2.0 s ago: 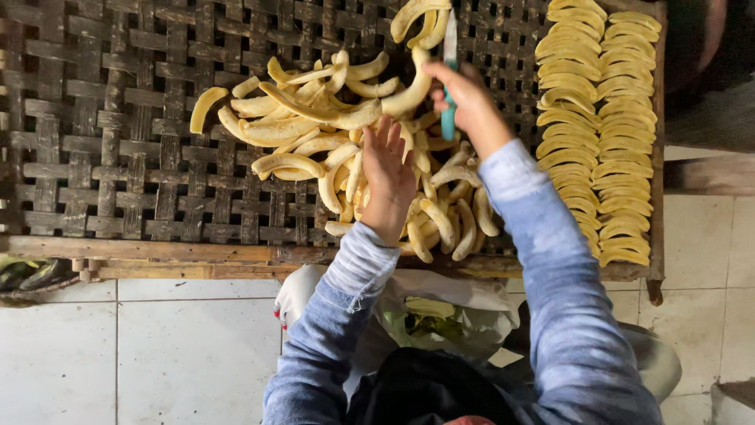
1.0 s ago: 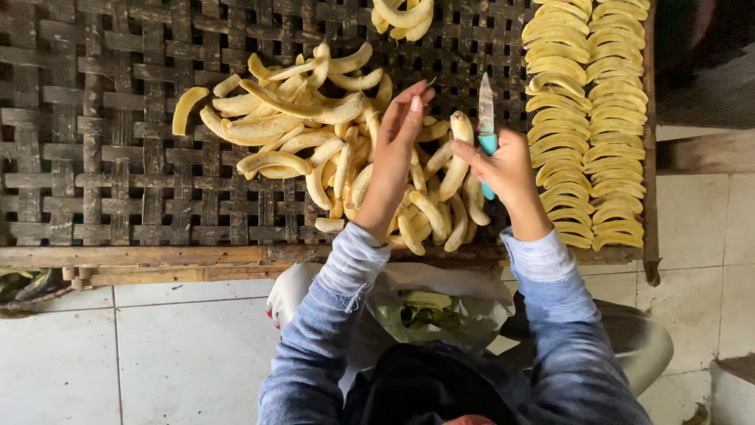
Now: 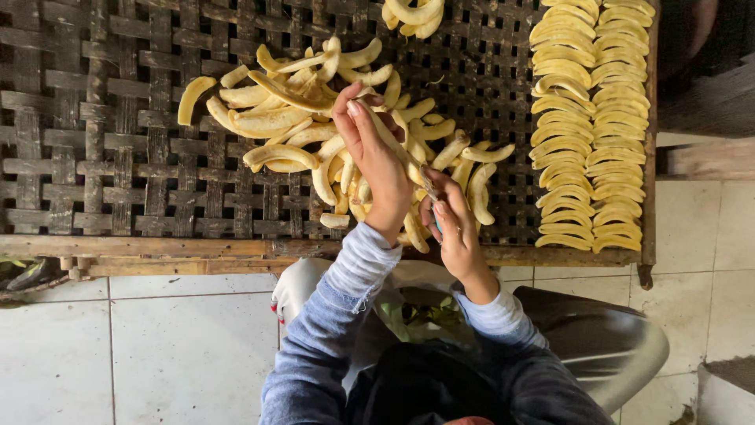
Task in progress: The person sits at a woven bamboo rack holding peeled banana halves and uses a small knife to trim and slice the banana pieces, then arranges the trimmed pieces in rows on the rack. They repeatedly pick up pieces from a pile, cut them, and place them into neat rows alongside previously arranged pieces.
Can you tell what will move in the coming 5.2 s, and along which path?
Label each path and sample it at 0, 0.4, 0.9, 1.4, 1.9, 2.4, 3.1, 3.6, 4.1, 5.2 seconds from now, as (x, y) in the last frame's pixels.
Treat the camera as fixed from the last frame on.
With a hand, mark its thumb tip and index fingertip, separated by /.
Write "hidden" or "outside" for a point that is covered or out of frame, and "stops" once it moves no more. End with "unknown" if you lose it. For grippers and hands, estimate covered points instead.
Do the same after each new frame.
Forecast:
small knife with teal handle: (434, 207) (427, 192) (437, 163) (445, 137) (453, 115) (472, 58) (491, 162) (471, 191) (448, 225) hidden
peeled thick banana: (395, 146) (391, 140) (403, 142) (418, 152) (427, 156) (431, 53) (428, 39) stops
peeled slender banana: (451, 150) (451, 150) (451, 150) (451, 150) (451, 150) (451, 150) (474, 151) (441, 180) (411, 153) (426, 163)
left hand: (353, 106)/(364, 91) (354, 108)/(367, 97) (368, 107)/(382, 97) (396, 119)/(409, 114) (404, 120)/(433, 113) (364, 118)/(378, 102) (433, 140)/(434, 135) (420, 119)/(453, 112) (367, 106)/(386, 105) (407, 117)/(417, 118)
right hand: (443, 201)/(427, 172) (434, 198)/(427, 168) (426, 181)/(426, 150) (427, 156)/(428, 125) (451, 128)/(450, 133) (445, 34)/(443, 47) (471, 174)/(467, 154) (450, 192)/(443, 163) (452, 232)/(452, 199) (439, 171)/(440, 144)

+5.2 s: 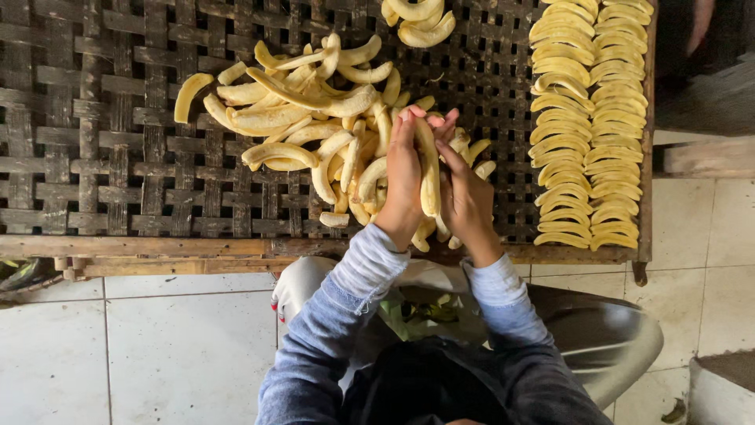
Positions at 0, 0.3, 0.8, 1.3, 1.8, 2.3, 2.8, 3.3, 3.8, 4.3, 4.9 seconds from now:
small knife with teal handle: hidden hidden (476, 120) (437, 156) (467, 67) (492, 105) (514, 138) (446, 186) (428, 194) hidden hidden
peeled slender banana: (428, 163) (430, 170) (443, 168) (429, 178) (432, 30) (465, 56) stops
peeled arched banana: hidden hidden hidden hidden hidden (463, 149) (489, 127) (408, 127) (406, 134) (410, 140) (431, 152)
left hand: (408, 116)/(419, 117) (419, 124)/(428, 127) (420, 110)/(461, 94) (390, 120)/(397, 108) (393, 114)/(405, 99) (412, 112)/(427, 101) (436, 112)/(431, 97) (362, 102)/(367, 87) (360, 102)/(376, 93) (380, 106)/(395, 103) (414, 121)/(431, 113)
right hand: (442, 171)/(442, 143) (444, 162)/(444, 132) (475, 130)/(483, 116) (414, 145)/(409, 145) (426, 70)/(439, 68) (461, 174)/(466, 154) (491, 137)/(490, 142) (444, 193)/(444, 164) (437, 196)/(437, 169) (430, 166)/(429, 138) (447, 134)/(444, 110)

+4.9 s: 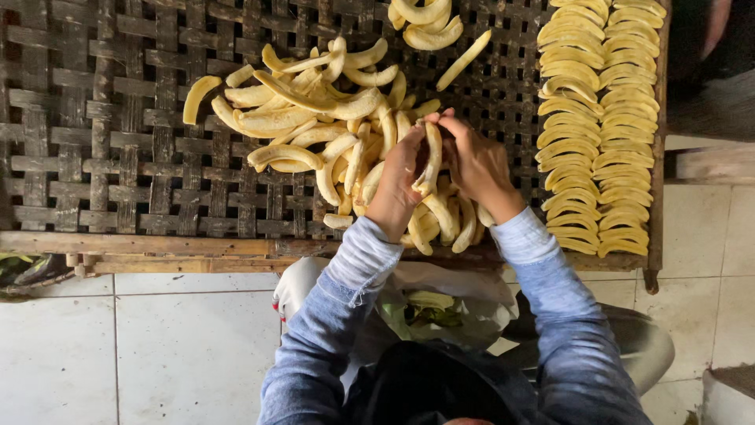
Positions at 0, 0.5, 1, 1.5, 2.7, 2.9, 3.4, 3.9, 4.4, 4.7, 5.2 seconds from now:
small knife with teal handle: hidden (463, 149) (473, 107) (472, 55) (513, 144) (488, 122) (431, 202) (430, 192) hidden hidden hidden
peeled arched banana: (433, 156) (438, 161) (448, 108) (434, 7) (446, 12) stops
peeled long banana: hidden hidden hidden hidden (468, 156) (448, 143) (388, 131) (394, 133) (404, 138) (419, 148) (431, 159)
left hand: (418, 124)/(435, 117) (410, 112)/(438, 100) (377, 115)/(400, 95) (402, 101)/(383, 76) (441, 99)/(460, 70) (413, 100)/(445, 63) (343, 98)/(349, 76) (358, 98)/(368, 83) (378, 103)/(390, 89) (396, 113)/(410, 101) (419, 118)/(438, 110)
right hand: (450, 137)/(446, 114) (440, 150)/(444, 154) (446, 104)/(448, 108) outside/(452, 9) (473, 132)/(498, 125) (452, 124)/(485, 102) (434, 209)/(433, 179) (428, 197)/(429, 167) (426, 177)/(428, 146) (433, 169)/(433, 135) (452, 134)/(457, 107)

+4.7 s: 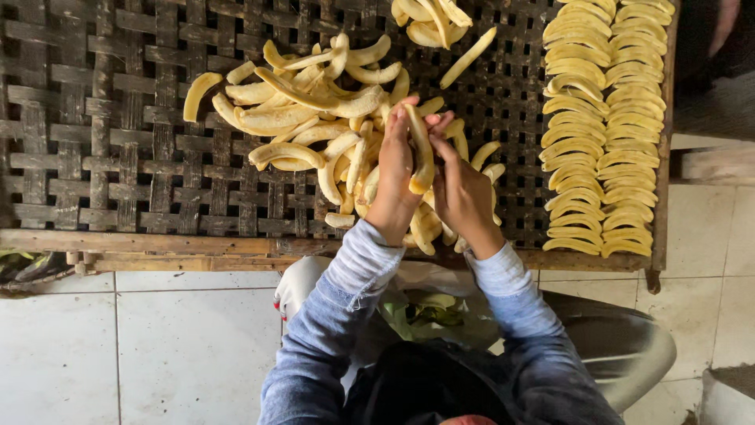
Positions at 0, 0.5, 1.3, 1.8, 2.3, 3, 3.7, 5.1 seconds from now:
small knife with teal handle: hidden hidden (502, 46) (508, 163) (516, 178) (492, 154) (505, 109) (471, 194)
peeled long banana: (422, 148) (435, 158) (455, 38) (465, 20) (465, 20) (465, 20) hidden hidden
peeled split banana: (491, 195) (491, 195) (491, 195) (491, 195) (502, 182) (457, 138) (456, 23) (456, 23)
peeled pale banana: (483, 155) (483, 155) (483, 155) (483, 155) (483, 155) (483, 155) (483, 155) (425, 137)
left hand: (399, 112)/(414, 100) (423, 117)/(442, 108) (375, 113)/(392, 99) (402, 119)/(418, 108) (417, 122)/(434, 119) (453, 130)/(458, 131) (409, 118)/(405, 111) (401, 106)/(392, 81)
right hand: (437, 169)/(438, 135) (457, 134)/(462, 106) (467, 28)/(472, 33) (479, 166)/(500, 174) (492, 183)/(502, 191) (460, 154)/(464, 131) (468, 108)/(501, 97) (457, 185)/(449, 165)

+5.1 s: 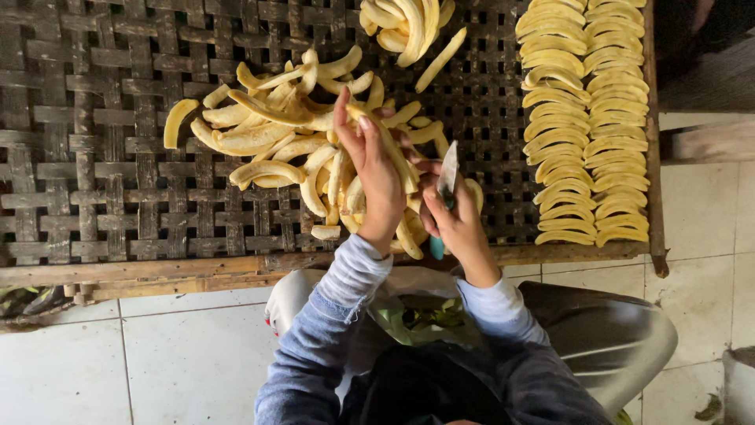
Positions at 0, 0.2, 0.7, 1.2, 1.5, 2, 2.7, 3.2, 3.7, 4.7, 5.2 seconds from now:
small knife with teal handle: (444, 198) (418, 210) (409, 206) hidden hidden hidden (432, 121) (478, 164) (500, 173) hidden hidden
peeled pale banana: (389, 146) (376, 152) (375, 152) (391, 157) (401, 161) (412, 167) (409, 132) (433, 77) stops
peeled yellow banana: hidden hidden hidden hidden hidden hidden (470, 215) (470, 215) (470, 174) (394, 165) (406, 171)
left hand: (362, 119)/(353, 94) (329, 122)/(338, 112) (330, 118)/(347, 115) (354, 119)/(371, 118) (373, 122)/(387, 120) (399, 128)/(418, 120) (366, 119)/(367, 107) (380, 122)/(385, 113) (444, 135)/(441, 111) (359, 120)/(377, 119) (387, 125)/(402, 127)
right hand: (428, 190)/(420, 170) (424, 216)/(419, 186) (414, 213)/(409, 185) (413, 185)/(408, 159) (412, 166)/(406, 140) (426, 145)/(422, 122) (404, 117)/(410, 124) (460, 178)/(479, 172) (469, 170)/(482, 154) (420, 206)/(418, 176) (422, 173)/(419, 143)

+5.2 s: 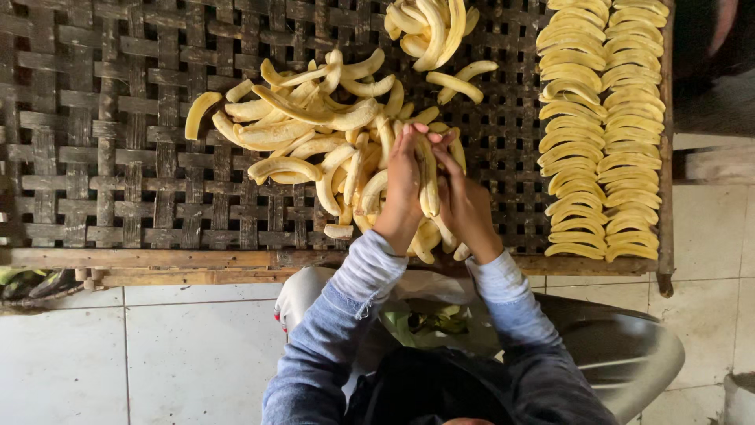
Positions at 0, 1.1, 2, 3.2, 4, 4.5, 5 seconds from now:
small knife with teal handle: hidden (487, 78) (520, 144) (459, 210) hidden hidden hidden
peeled yellow banana: (427, 174) (451, 60) (444, 69) stops
peeled curved banana: hidden hidden (496, 145) (414, 163) (413, 163) (419, 165) (426, 174)
left hand: (408, 127)/(424, 131) (388, 120)/(386, 108) (414, 131)/(417, 128) (379, 118)/(399, 99) (378, 118)/(398, 118) (393, 122)/(408, 124) (413, 129)/(424, 135)
right hand: (441, 177)/(441, 148) (459, 69)/(463, 81) (487, 149)/(507, 149) (463, 216)/(449, 190) (441, 214)/(441, 185) (433, 183)/(436, 155) (445, 161)/(443, 134)

